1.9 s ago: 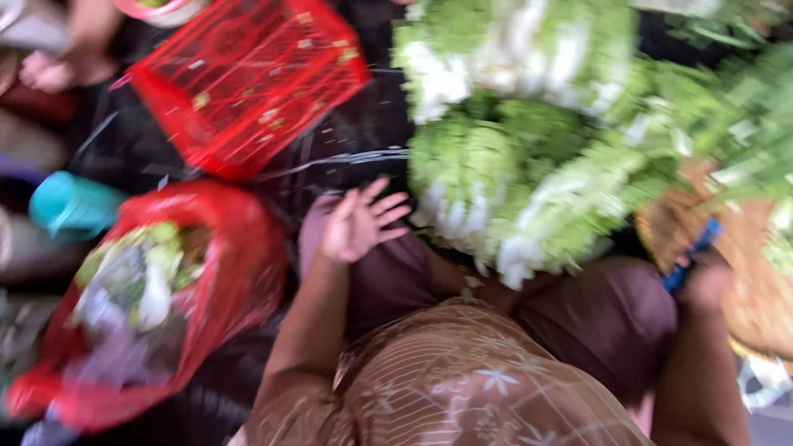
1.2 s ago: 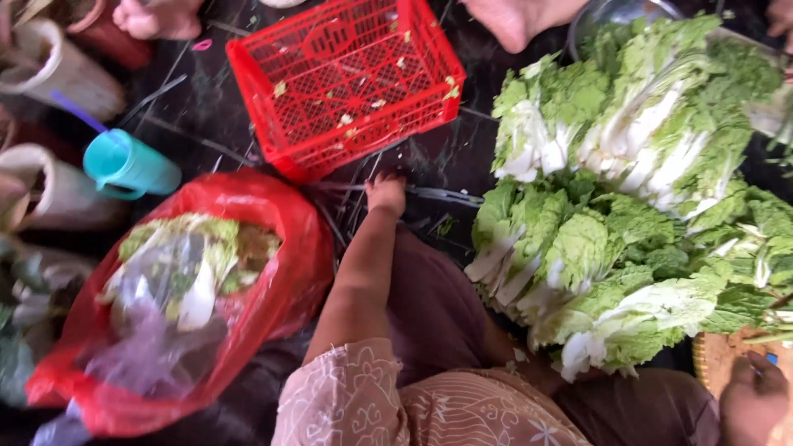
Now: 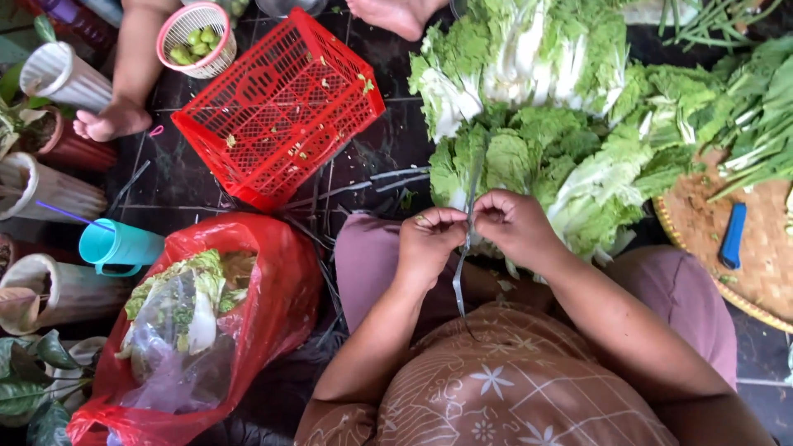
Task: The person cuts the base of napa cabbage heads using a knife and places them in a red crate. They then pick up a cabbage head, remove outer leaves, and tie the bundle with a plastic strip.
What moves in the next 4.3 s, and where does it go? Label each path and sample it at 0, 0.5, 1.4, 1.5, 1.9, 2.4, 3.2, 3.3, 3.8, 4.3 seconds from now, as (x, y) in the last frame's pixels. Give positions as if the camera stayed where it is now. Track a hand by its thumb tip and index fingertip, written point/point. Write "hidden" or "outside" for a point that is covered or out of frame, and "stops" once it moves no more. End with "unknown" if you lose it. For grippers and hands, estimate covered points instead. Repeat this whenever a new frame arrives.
small bundle of napa cabbage leaves: (597, 192) (597, 192) (597, 192) (597, 192) (597, 192) (597, 192) (587, 188) (588, 187) (606, 193) (543, 220)
gray plastic strip: (468, 229) (452, 220) (454, 206) (402, 222) (339, 244) (370, 262) (404, 279) (370, 272) stops
left hand: (466, 226)/(466, 215) (448, 228)/(445, 219) (388, 230)/(371, 204) (348, 234)/(328, 211) (329, 242)/(311, 227) (350, 265)/(326, 252) (397, 252)/(372, 232) (477, 254)/(457, 227) (501, 230)/(488, 228) (484, 213)/(490, 232)
right hand: (474, 219)/(469, 210) (454, 233)/(452, 225) (551, 157)/(546, 155) (611, 135)/(599, 138) (529, 122)/(520, 116) (406, 259)/(410, 264) (535, 233)/(566, 234) (535, 230)/(567, 232) (595, 228)/(599, 229) (532, 259)/(539, 261)

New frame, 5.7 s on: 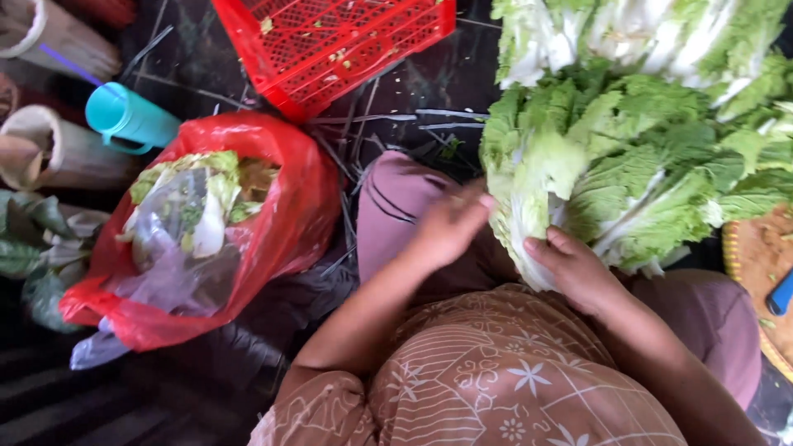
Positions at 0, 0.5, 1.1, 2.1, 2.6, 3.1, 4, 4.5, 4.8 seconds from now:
small bundle of napa cabbage leaves: (530, 198) (447, 186) (350, 233) (374, 194) (376, 188) (335, 195) (311, 202) (314, 201) (323, 204)
gray plastic strip: (388, 208) (409, 218) (376, 210) (425, 220) (438, 226) (418, 234) (426, 213) (418, 215) (416, 223)
left hand: (493, 197)/(488, 198) (385, 219)/(387, 209) (352, 217)/(342, 238) (419, 226)/(419, 221) (422, 226)/(419, 222) (420, 228)/(417, 229) (407, 222)/(397, 236) (405, 218)/(398, 222) (412, 225)/(401, 220)
right hand: (535, 237)/(539, 234) (481, 208)/(469, 218) (411, 239)/(421, 237) (409, 247)/(420, 256) (454, 238)/(456, 226) (418, 233)/(422, 237) (428, 211)/(424, 180) (430, 209)/(426, 200) (414, 230)/(411, 219)

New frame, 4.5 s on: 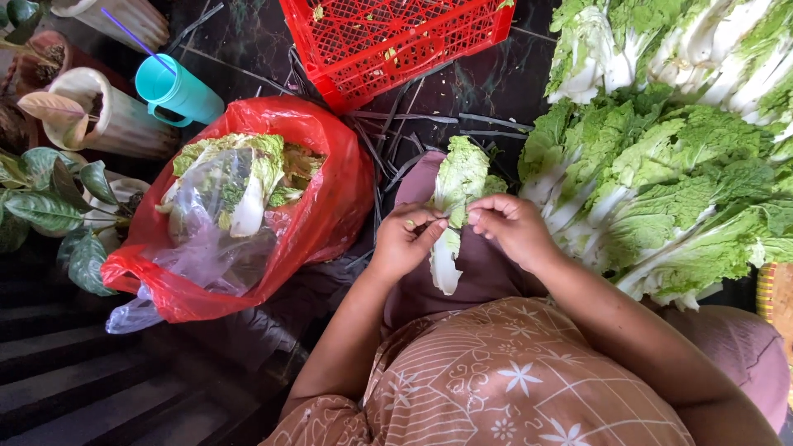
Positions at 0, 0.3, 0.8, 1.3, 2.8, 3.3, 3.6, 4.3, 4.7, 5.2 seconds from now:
small bundle of napa cabbage leaves: (456, 204) (457, 208) (455, 205) (434, 201) (420, 197) (430, 188) (447, 195) (434, 202) stops
gray plastic strip: (455, 219) (451, 227) (445, 221) (430, 228) (410, 210) (440, 218) (455, 220) (444, 223) (453, 217) (445, 235)
thin gray plastic strand: hidden hidden hidden (480, 214) hidden (458, 102) stops
left hand: (452, 222)/(443, 226) (456, 229)/(444, 223) (435, 212)/(440, 217) (406, 203)/(414, 220) (393, 203)/(395, 207) (430, 211)/(430, 211) (446, 221)/(450, 205) (432, 218)/(398, 186) (443, 227)/(443, 221) (436, 221)/(435, 222)
right hand: (476, 216)/(472, 206) (456, 235)/(454, 223) (483, 224)/(482, 223) (508, 208)/(507, 207) (624, 99)/(629, 76) (449, 227)/(448, 217) (463, 226)/(465, 221) (446, 228)/(446, 224) (445, 225)/(443, 220) (440, 238)/(439, 234)

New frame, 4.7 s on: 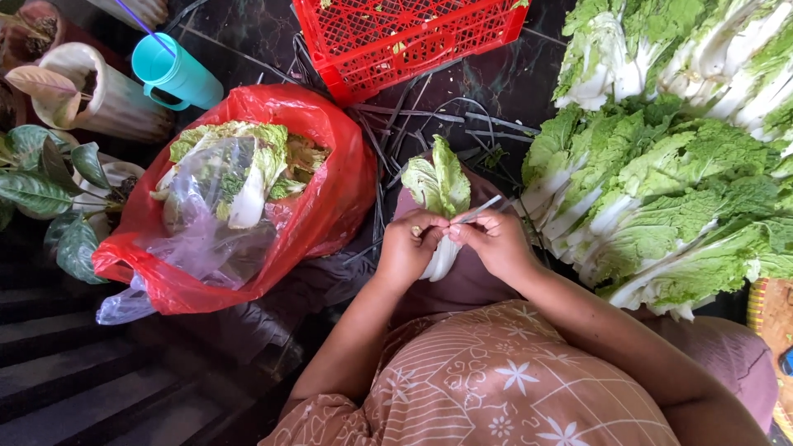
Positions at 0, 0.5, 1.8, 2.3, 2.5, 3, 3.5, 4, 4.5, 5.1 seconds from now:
gray plastic strip: (461, 219) (453, 237) (440, 230) (446, 232) (445, 234) (431, 238) (434, 236) (443, 238) (441, 231) (444, 224)
left hand: (450, 228)/(450, 223) (443, 222)/(443, 223) (433, 226)/(435, 223) (447, 250)/(439, 235) (442, 252)/(435, 249) (394, 252)/(383, 260) (383, 238)/(374, 251) (417, 206)/(420, 223) (435, 219)/(446, 223) (452, 238)/(438, 183)
right hand: (453, 226)/(451, 221) (448, 240)/(447, 235) (449, 240)/(447, 235) (455, 231)/(449, 232) (452, 233)/(446, 231) (452, 235)/(449, 231) (464, 233)/(464, 230) (466, 236)/(464, 235) (456, 234)/(454, 202) (438, 229)/(440, 222)

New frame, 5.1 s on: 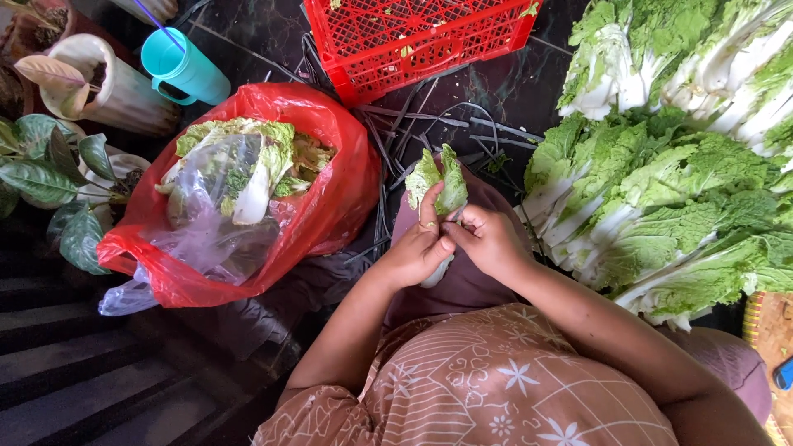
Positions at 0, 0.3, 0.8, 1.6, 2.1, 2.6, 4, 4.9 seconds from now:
gray plastic strip: (446, 224) (454, 223) (441, 236) (444, 235) (438, 237) stops
left hand: (455, 238)/(441, 183) (447, 240)/(448, 219) (430, 241)/(432, 234) (453, 240)/(451, 230) (440, 223)/(438, 233) (437, 222)/(437, 232) (435, 237)/(433, 216) (406, 226)/(405, 202)
right hand: (440, 229)/(443, 222) (454, 218)/(456, 216) (461, 232)/(462, 226) (451, 235)/(450, 230) (444, 235)/(442, 229) (442, 244)/(437, 240) (443, 237)/(443, 239) (455, 247)/(451, 250)

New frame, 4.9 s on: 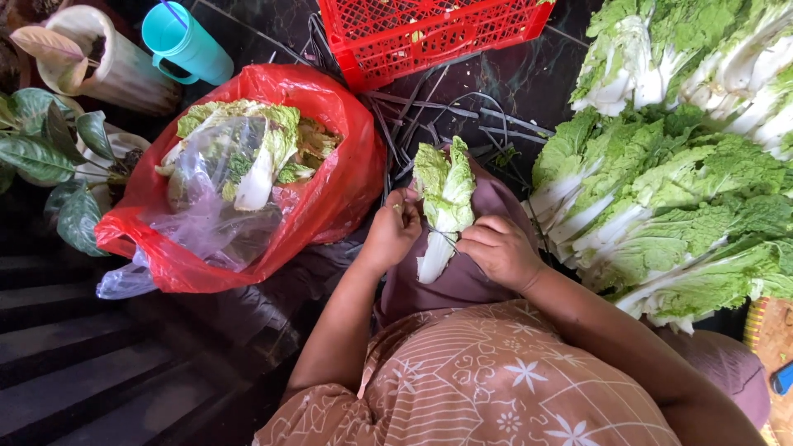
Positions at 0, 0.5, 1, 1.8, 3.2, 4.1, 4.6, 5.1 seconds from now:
small bundle of napa cabbage leaves: (445, 207) (442, 207) (490, 138) outside outside stops
gray plastic strip: (444, 238) (441, 231) (494, 173) outside (510, 1) stops
gray plastic strip: hidden hidden hidden hidden hidden (531, 138) (543, 138) (528, 229)
left hand: (413, 219)/(413, 195) (417, 212)/(416, 205) (436, 176)/(436, 147) (423, 203)/(427, 183) (415, 190)/(419, 176) (518, 157)/(514, 151) (538, 132)/(533, 133) (509, 211)/(508, 209)
right hand: (463, 243)/(458, 246) (476, 242)/(467, 239) (503, 178)/(505, 170) outside (530, 56)/(529, 51) (578, 285)/(581, 285) (634, 293)/(628, 287) (545, 247)/(542, 241)

